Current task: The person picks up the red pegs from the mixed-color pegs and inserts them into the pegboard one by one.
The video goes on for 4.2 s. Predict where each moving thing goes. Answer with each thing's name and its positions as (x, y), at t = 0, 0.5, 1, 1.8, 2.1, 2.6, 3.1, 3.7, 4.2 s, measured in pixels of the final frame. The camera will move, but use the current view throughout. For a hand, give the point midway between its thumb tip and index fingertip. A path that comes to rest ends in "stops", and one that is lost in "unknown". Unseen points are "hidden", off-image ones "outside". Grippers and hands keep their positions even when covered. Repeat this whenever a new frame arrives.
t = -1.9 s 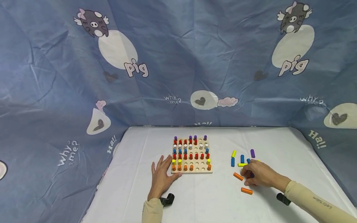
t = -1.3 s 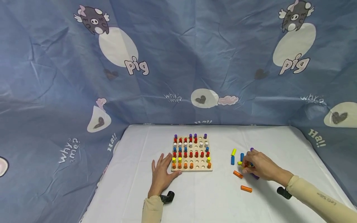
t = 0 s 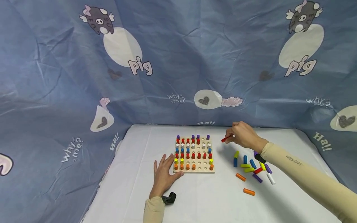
red peg: (226, 139) (215, 135) (212, 136) (208, 137) (205, 139) (204, 139) stops
right hand: (222, 142) (212, 136) (208, 133) (202, 134) (200, 136) (200, 138) (199, 140) stops

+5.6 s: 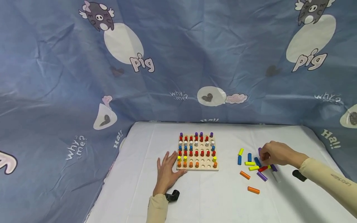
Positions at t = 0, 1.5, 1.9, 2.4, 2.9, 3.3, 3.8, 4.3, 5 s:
red peg: (263, 168) (261, 153) (258, 141) (258, 136) (253, 136) (247, 137) (233, 137) (223, 131) (218, 127)
right hand: (258, 163) (256, 154) (253, 145) (252, 140) (247, 139) (241, 140) (230, 136) (222, 131) (215, 128)

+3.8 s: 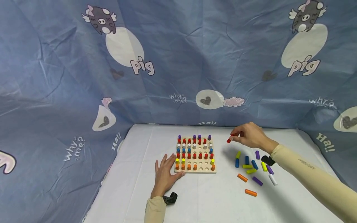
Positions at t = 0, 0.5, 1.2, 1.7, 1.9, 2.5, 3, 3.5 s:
red peg: (230, 139) (221, 133) (216, 129) (213, 130) (212, 131) (212, 140) stops
right hand: (227, 138) (220, 134) (213, 130) (210, 131) (210, 131) (210, 138) (208, 140) (206, 141)

